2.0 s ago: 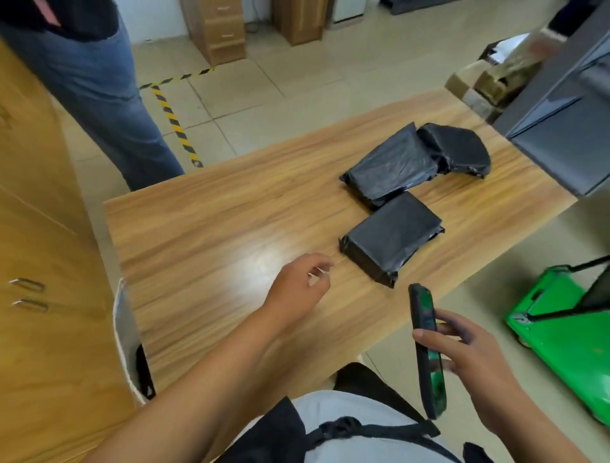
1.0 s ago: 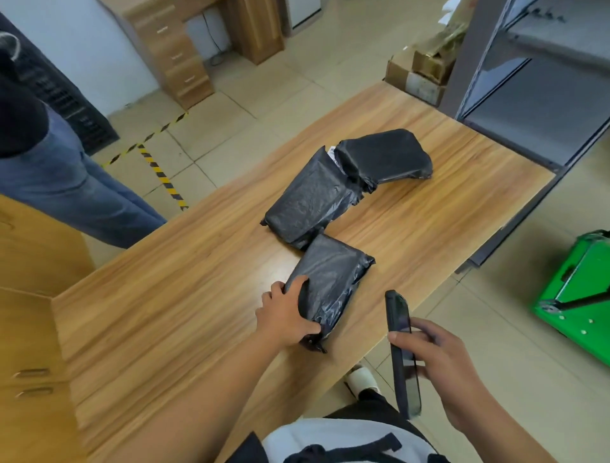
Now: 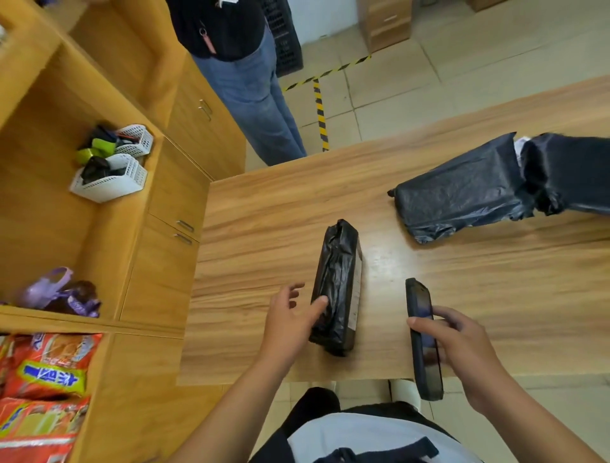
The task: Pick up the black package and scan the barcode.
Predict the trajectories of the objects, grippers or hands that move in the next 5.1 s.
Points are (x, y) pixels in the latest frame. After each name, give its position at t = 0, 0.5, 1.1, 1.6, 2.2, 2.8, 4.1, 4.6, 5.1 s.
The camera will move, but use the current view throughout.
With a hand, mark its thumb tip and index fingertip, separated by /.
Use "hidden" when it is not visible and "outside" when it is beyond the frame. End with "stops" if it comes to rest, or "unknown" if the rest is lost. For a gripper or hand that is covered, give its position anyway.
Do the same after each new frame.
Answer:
black plastic package: (338, 286) (338, 291) (324, 290) (330, 279) (309, 294) (290, 286) (265, 285) (155, 293) (4, 289)
black handheld scanner phone: (424, 338) (467, 360) (486, 367) (484, 373) (420, 370) (385, 389) (280, 388) (253, 351) (194, 331)
left hand: (323, 295)/(305, 282) (319, 309)/(308, 277) (347, 296)/(302, 260) (311, 294)/(331, 243) (327, 291)/(319, 239) (334, 309)/(326, 263) (327, 333)/(331, 281) (241, 331)/(244, 280) (146, 296)/(161, 285)
right hand: (406, 322)/(416, 307) (450, 340)/(458, 329) (469, 347)/(476, 331) (472, 351)/(479, 339) (396, 346)/(419, 330) (339, 373)/(384, 364) (277, 365)/(293, 361) (249, 336)/(257, 329) (180, 320)/(204, 308)

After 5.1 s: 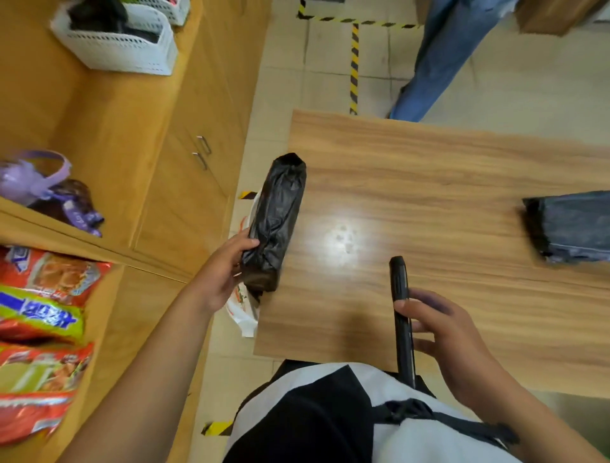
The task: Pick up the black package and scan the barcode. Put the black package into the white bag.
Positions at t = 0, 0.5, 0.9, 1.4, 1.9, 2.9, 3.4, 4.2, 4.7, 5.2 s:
black plastic package: (274, 221) (230, 209) (234, 216) (219, 256) (219, 256) (219, 256) hidden hidden hidden hidden
black plastic package: (577, 226) (577, 226) (577, 226) (577, 226) (577, 226) (577, 226) (577, 226) (577, 226) (577, 238) (586, 233)
black handheld scanner phone: (402, 322) (411, 310) (415, 311) (422, 321) (415, 335) (416, 337) (455, 332) outside outside outside
white woven bag: (243, 296) (243, 296) (243, 296) (242, 246) (233, 241) (236, 242) (249, 227) (246, 220) stops
left hand: (260, 244)/(266, 232) (218, 236)/(236, 239) (248, 226)/(246, 238) (237, 281)/(229, 269) (219, 259)/(219, 260) (233, 309)/(239, 297) (251, 259)/(257, 250) (582, 255)/(580, 217) outside outside
right hand: (397, 307)/(393, 291) (406, 297)/(404, 288) (409, 294)/(409, 286) (415, 305)/(415, 298) (412, 322)/(412, 307) (411, 325)/(410, 313) (453, 313)/(454, 301) outside outside outside

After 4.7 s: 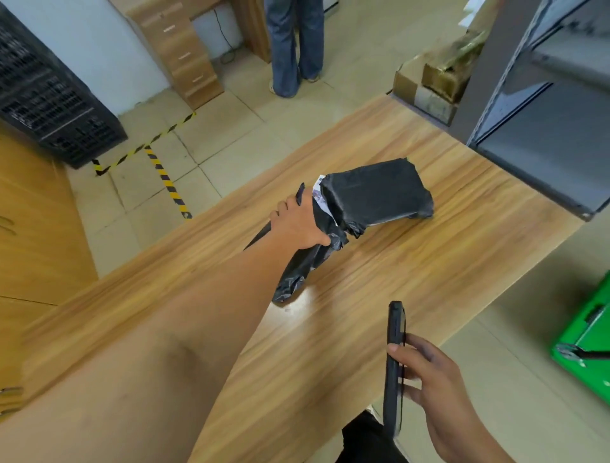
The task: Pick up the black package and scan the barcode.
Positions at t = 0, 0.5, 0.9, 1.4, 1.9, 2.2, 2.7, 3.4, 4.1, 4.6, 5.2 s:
black plastic package: (303, 250) (255, 279) (231, 373) (239, 365) (273, 364) (270, 364) (245, 377) (116, 462) outside (44, 456) hidden
black handheld scanner phone: (395, 369) (381, 350) (319, 360) (308, 390) (364, 374) (363, 375) (340, 390) outside outside outside outside
left hand: (330, 242)/(309, 189) (261, 312)/(213, 248) outside/(167, 423) (212, 419)/(182, 377) (269, 421)/(227, 382) (268, 423)/(228, 383) (198, 436)/(180, 397) outside outside outside outside/(21, 455)
right hand: (386, 347)/(386, 336) (370, 332)/(369, 326) (304, 349)/(305, 341) (276, 404)/(280, 361) (344, 409)/(343, 364) (346, 418)/(342, 370) (315, 426)/(311, 362) outside/(122, 456) outside outside outside/(108, 460)

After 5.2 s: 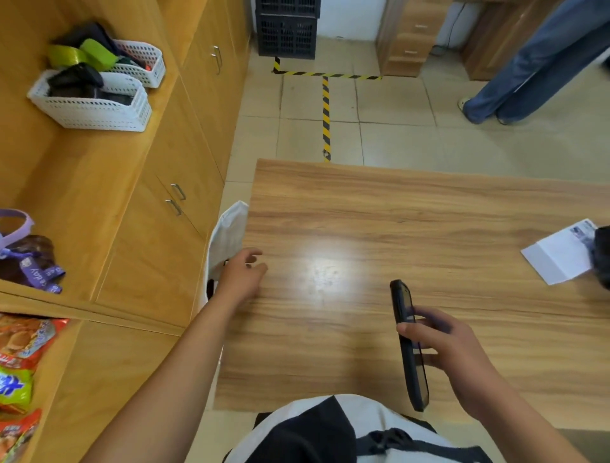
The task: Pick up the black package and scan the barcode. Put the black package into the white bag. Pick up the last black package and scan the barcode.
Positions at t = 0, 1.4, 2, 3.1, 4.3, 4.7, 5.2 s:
black plastic package: (602, 256) (573, 273) (506, 268) (354, 318) (384, 294) (394, 297) (397, 308)
black handheld scanner phone: (410, 345) outside outside (586, 356) outside outside outside
left hand: (263, 263)/(263, 251) outside outside/(579, 254) (369, 341)/(362, 338) (459, 325)/(404, 286) (455, 344)/(413, 283) (439, 358)/(441, 293)
right hand: (398, 333)/(400, 310) outside outside (579, 342)/(563, 326) outside/(589, 324) outside outside

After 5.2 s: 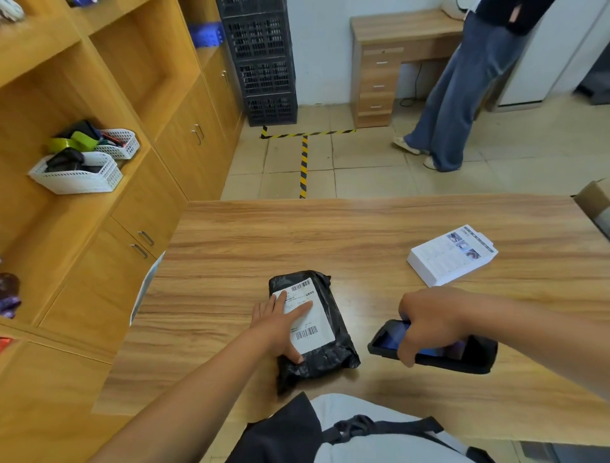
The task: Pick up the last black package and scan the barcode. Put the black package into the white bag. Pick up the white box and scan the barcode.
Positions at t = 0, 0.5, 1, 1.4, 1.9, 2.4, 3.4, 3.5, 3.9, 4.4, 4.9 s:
black plastic package: (310, 327) (304, 328) (219, 340) (145, 300) (129, 275) (141, 292) hidden hidden hidden hidden hidden
small white box: (452, 255) (452, 255) (452, 255) (452, 255) (452, 255) (452, 255) (452, 255) (452, 255) (448, 260) (420, 274) (329, 291)
black handheld scanner phone: (433, 347) (377, 339) (264, 345) (178, 323) (159, 333) (164, 338) (297, 315) (337, 322) (476, 384) (489, 369) (415, 312)
left hand: (299, 360)/(308, 299) (333, 352)/(314, 313) (221, 372)/(201, 324) (136, 321)/(138, 299) (123, 276)/(130, 283) (144, 290)/(132, 291) (219, 256)/(227, 249) (267, 264)/(275, 259) (437, 278)/(425, 250) (420, 294)/(413, 264) (318, 314)/(316, 305)
right hand: (398, 364)/(415, 338) (352, 328)/(362, 310) (243, 332)/(264, 316) (153, 317)/(190, 301) (148, 323)/(174, 313) (153, 325)/(182, 318) (294, 302)/(300, 292) (335, 309)/(338, 301) (472, 360)/(477, 359) (485, 349)/(485, 347) (407, 298)/(409, 294)

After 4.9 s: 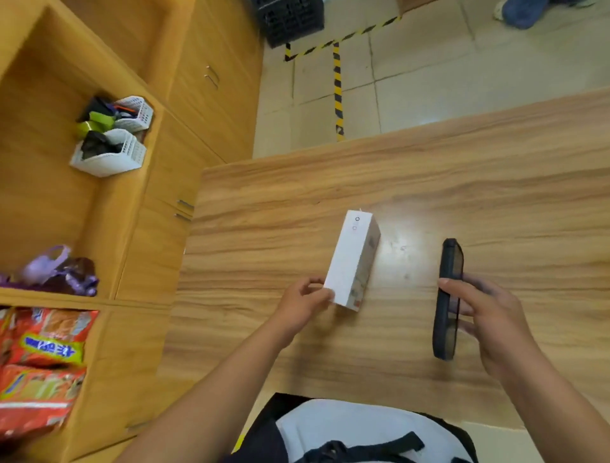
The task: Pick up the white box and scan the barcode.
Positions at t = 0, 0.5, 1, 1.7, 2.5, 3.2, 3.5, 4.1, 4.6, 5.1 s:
small white box: (354, 259) (357, 252) (330, 279) (324, 294) (341, 280) (347, 281) (338, 270) (225, 266) (208, 251) hidden
black handheld scanner phone: (448, 299) (426, 319) (444, 343) (412, 368) (321, 400) (283, 428) (242, 385) (207, 328) (208, 341) (215, 347)
left hand: (333, 296)/(332, 285) (360, 300)/(331, 265) (294, 295)/(302, 274) (285, 301)/(318, 270) (271, 297)/(272, 271) (291, 306)/(274, 266) (278, 319)/(275, 267) (170, 297)/(167, 272) (162, 265)/(168, 260) (165, 279)/(169, 272)
right hand: (437, 282)/(443, 274) (412, 304)/(416, 293) (430, 327)/(437, 309) (389, 346)/(409, 320) (280, 403)/(325, 364) (253, 419)/(296, 399) (216, 372)/(264, 344) (193, 318)/(216, 287) (193, 328)/(220, 298) (200, 335)/(226, 305)

